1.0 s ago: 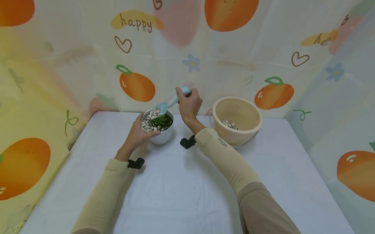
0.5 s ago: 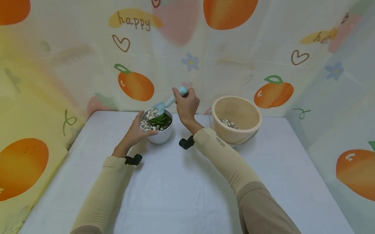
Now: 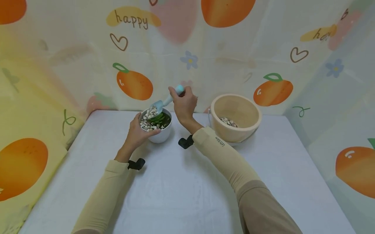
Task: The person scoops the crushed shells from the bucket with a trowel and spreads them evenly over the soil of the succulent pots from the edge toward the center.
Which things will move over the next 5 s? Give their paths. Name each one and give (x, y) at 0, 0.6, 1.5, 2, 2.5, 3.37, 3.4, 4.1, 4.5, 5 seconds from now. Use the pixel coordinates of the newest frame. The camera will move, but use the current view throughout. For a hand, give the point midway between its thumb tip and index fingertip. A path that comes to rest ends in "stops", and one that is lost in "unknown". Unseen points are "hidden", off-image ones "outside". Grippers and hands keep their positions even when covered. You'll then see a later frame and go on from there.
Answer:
light blue trowel: (164, 103) (167, 104) (170, 103) (169, 102) (167, 103) (168, 101) (169, 101) (181, 104) (188, 99) (199, 95)
right hand: (171, 91) (175, 92) (179, 93) (176, 92) (173, 93) (174, 89) (175, 89) (187, 82) (196, 77) (209, 72)

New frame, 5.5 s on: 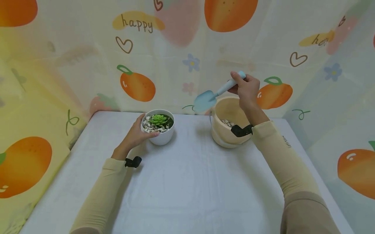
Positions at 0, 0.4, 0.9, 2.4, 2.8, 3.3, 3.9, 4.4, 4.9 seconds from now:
light blue trowel: (216, 94) (225, 93) (233, 92) (248, 96) (247, 101) (245, 105) (242, 111) (239, 117) (238, 118)
left hand: (149, 123) (149, 122) (156, 112) (198, 111) (205, 117) (212, 117) (215, 115) unknown
right hand: (227, 75) (237, 74) (246, 74) (259, 78) (254, 84) (251, 89) (240, 101) (234, 109) (232, 109)

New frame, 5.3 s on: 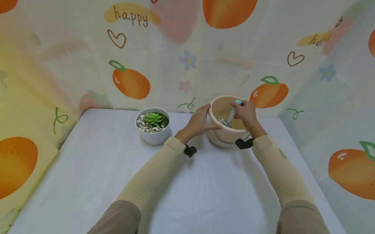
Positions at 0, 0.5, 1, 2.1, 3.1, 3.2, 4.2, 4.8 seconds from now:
light blue trowel: (231, 116) (231, 117) (232, 115) (240, 109) (245, 109) (245, 109) (243, 105) (241, 103)
right hand: (229, 104) (236, 102) (242, 99) (256, 94) (264, 95) (264, 94) (263, 92) (261, 90)

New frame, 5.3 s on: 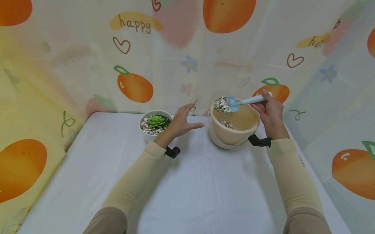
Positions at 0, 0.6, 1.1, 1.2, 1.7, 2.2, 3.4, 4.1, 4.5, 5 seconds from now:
light blue trowel: (239, 103) (234, 103) (228, 103) (226, 103) (221, 102) (215, 101) (202, 100) (193, 102) (189, 104) (180, 108)
right hand: (259, 90) (253, 90) (246, 91) (245, 91) (238, 89) (232, 88) (220, 88) (209, 89) (205, 91) (195, 96)

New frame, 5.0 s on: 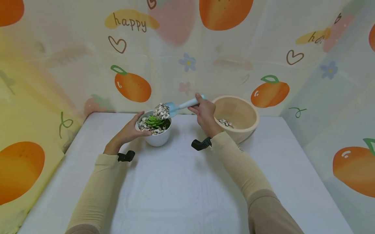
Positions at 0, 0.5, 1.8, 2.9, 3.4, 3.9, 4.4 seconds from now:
light blue trowel: (178, 107) (175, 109) (171, 110) (170, 110) stops
right hand: (193, 95) (190, 98) (182, 99) (181, 99) (180, 98) (178, 98) (176, 98)

